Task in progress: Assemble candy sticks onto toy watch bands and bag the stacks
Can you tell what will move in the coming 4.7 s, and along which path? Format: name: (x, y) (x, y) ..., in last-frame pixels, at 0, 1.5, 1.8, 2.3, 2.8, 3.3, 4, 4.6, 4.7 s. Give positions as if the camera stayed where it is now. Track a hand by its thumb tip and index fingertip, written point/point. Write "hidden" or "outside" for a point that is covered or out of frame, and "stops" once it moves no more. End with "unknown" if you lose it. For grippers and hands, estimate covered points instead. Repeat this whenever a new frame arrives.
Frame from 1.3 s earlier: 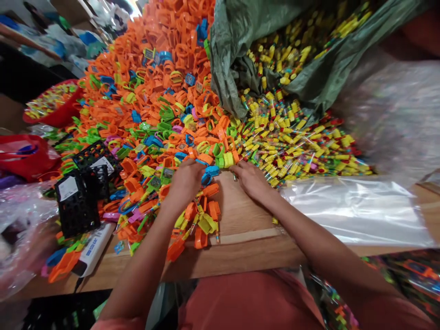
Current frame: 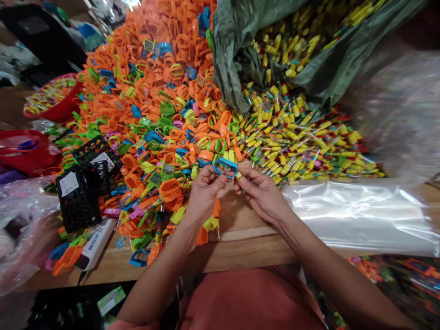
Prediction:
green toy watch: hidden (231, 159) (232, 166) (236, 161) (236, 161) (237, 163) (239, 177) hidden hidden
yellow-capped candy stick: (235, 180) (229, 188) (229, 188) (229, 188) (229, 188) (229, 188) (229, 188) (229, 188) hidden
yellow-capped candy stick: hidden (261, 176) (254, 177) (248, 175) (249, 179) (247, 174) (244, 188) hidden hidden
left hand: (231, 176)/(223, 174) (229, 162)/(228, 157) (230, 171)/(229, 166) (235, 168)/(229, 164) (237, 169)/(229, 167) (243, 170)/(232, 169) (246, 184)/(237, 186) (222, 179)/(225, 181) (233, 184)/(240, 186)
right hand: (237, 182)/(233, 173) (263, 180)/(258, 165) (253, 180)/(245, 171) (247, 177)/(242, 172) (244, 180)/(242, 176) (243, 178)/(239, 175) (238, 192)/(241, 193) (264, 178)/(264, 180) (263, 179)/(264, 180)

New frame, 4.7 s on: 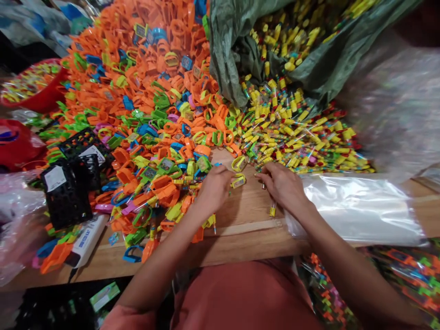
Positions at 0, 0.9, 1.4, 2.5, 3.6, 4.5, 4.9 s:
yellow toy watch: (239, 164) (239, 164) (239, 164) (232, 162) (242, 162) (223, 177) hidden
yellow-capped candy stick: (260, 171) (245, 181) (248, 186) hidden hidden hidden hidden
yellow-capped candy stick: hidden hidden hidden (259, 175) (253, 171) (235, 194) hidden
left hand: (229, 180)/(236, 182) (236, 182)/(241, 180) (236, 187)/(240, 189) (225, 169)/(226, 171) (244, 171)/(250, 169) (214, 185)/(226, 191) (195, 148)/(202, 150)
right hand: (259, 174)/(260, 175) (241, 184)/(237, 177) (246, 189)/(238, 183) (260, 180)/(253, 168) (253, 173)/(248, 168) (246, 183)/(240, 181) (257, 175)/(259, 175)

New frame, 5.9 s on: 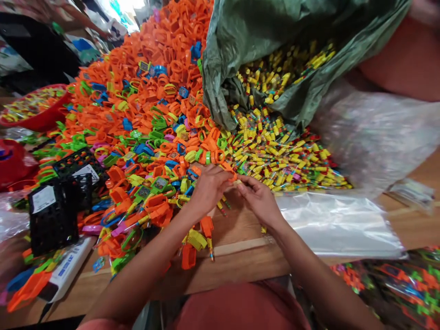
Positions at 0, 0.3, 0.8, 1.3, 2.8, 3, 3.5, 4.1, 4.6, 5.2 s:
orange toy watch: (232, 180) (232, 177) (227, 194) (216, 215) (216, 215) (216, 215) (216, 215) hidden hidden hidden
blue toy watch: hidden hidden hidden hidden (198, 174) (198, 174) (198, 174) (218, 171) (230, 183) (225, 180)
yellow-capped candy stick: (239, 183) (239, 185) (234, 201) (226, 233) (226, 233) (226, 233) (226, 233) hidden hidden hidden
yellow-capped candy stick: hidden hidden hidden hidden hidden hidden hidden (236, 179) (241, 187) (241, 190)
left hand: (230, 180)/(233, 180) (231, 183)/(237, 185) (224, 200)/(228, 205) (195, 171)/(203, 173) (228, 187)/(223, 187) (231, 192)/(227, 194) (192, 176)/(195, 179) (222, 176)/(218, 178) (231, 191)/(234, 189) (225, 192)/(237, 186)
right hand: (236, 185)/(233, 178) (236, 190)/(235, 183) (229, 203)/(226, 199) (249, 181)/(251, 180) (236, 195)/(231, 194) (233, 198)/(229, 200) (254, 177)/(250, 177) (240, 188)/(231, 174) (236, 189)/(234, 184) (235, 194)/(231, 184)

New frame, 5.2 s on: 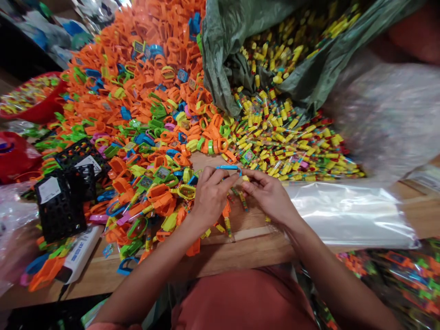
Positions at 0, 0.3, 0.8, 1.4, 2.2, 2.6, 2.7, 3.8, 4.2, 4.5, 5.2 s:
blue toy watch: (228, 168) (231, 169) (232, 171) (185, 168) hidden hidden hidden hidden hidden hidden hidden
orange toy watch: hidden hidden hidden hidden (211, 144) (236, 154) (237, 155) (229, 169) (227, 172) (231, 183) hidden
yellow-capped candy stick: hidden hidden hidden hidden (244, 172) (245, 168) (245, 169) (241, 180) (239, 184) hidden hidden
left hand: (228, 181)/(241, 175) (226, 181)/(240, 178) (230, 181)/(242, 181) (186, 163)/(193, 161) (214, 146)/(210, 148) (240, 160)/(230, 159) (240, 161)/(230, 160) (235, 175)/(226, 175) (232, 177)/(223, 177) (237, 189)/(230, 189) (211, 156)/(214, 159)
right hand: (239, 183)/(235, 173) (238, 187)/(234, 175) (237, 189)/(241, 181) (241, 195)/(238, 199) (244, 175)/(236, 171) (241, 171)/(238, 168) (242, 172)/(238, 168) (243, 182)/(236, 178) (240, 187)/(233, 181) (237, 191)/(230, 194) (247, 175)/(248, 174)

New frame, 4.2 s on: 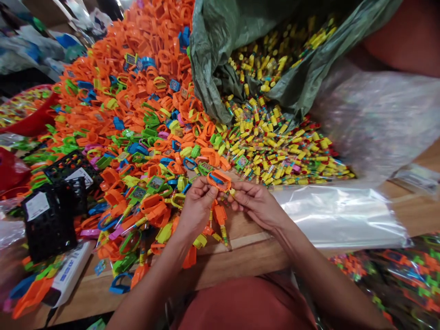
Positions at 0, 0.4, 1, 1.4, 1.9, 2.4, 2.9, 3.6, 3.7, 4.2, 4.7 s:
orange toy watch: (219, 181) (224, 192) hidden hidden hidden hidden hidden hidden hidden hidden hidden
orange toy watch: hidden hidden hidden (220, 161) (226, 167) (224, 167) (228, 179) hidden hidden hidden hidden
orange toy watch: hidden hidden hidden hidden hidden hidden hidden (207, 153) (207, 153) (222, 164) (225, 166)
yellow-capped candy stick: hidden hidden hidden (244, 174) (237, 177) (235, 183) (237, 192) hidden hidden hidden hidden
left hand: (224, 186)/(216, 186) (230, 198)/(224, 198) (204, 164)/(207, 167) (217, 157)/(216, 161) (224, 178)/(234, 175) (218, 180)/(232, 178) (227, 191)/(232, 192) (193, 162)/(200, 163) (196, 161)/(201, 163) (219, 168)/(222, 166) (226, 179)/(235, 180)
right hand: (233, 195)/(227, 189) (230, 200)/(223, 203) (241, 181)/(243, 180) (245, 180)/(239, 168) (236, 180)/(231, 174) (235, 185)/(228, 178) (234, 187)/(227, 188) (254, 177)/(251, 168) (253, 177)/(248, 168) (234, 178)/(231, 173) (232, 188)/(233, 177)

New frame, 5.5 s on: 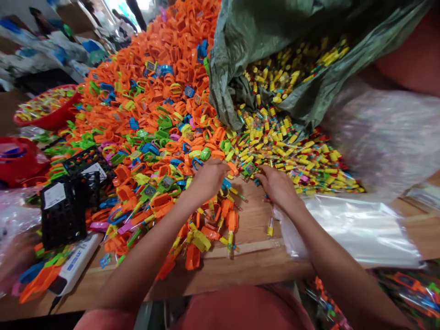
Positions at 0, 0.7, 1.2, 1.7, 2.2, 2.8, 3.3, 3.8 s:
orange toy watch: (232, 169) (235, 168) (239, 167) (244, 177) hidden hidden hidden hidden
green toy watch: hidden hidden hidden hidden hidden hidden (221, 166) (233, 171)
yellow-capped candy stick: hidden (245, 180) (248, 180) (249, 190) hidden hidden hidden hidden
left hand: (221, 174)/(229, 174) (239, 169)/(230, 171) (247, 172)/(237, 173) (252, 184)/(244, 184) (198, 177)/(193, 178) (196, 168)/(200, 168) (214, 163)/(221, 164) (229, 176)/(233, 175)
right hand: (257, 174)/(256, 170) (244, 182)/(239, 176) (248, 184)/(243, 178) (249, 189)/(246, 188) (250, 183)/(243, 183) (240, 179)/(234, 171) (239, 180)/(238, 175) (237, 179)/(235, 175)

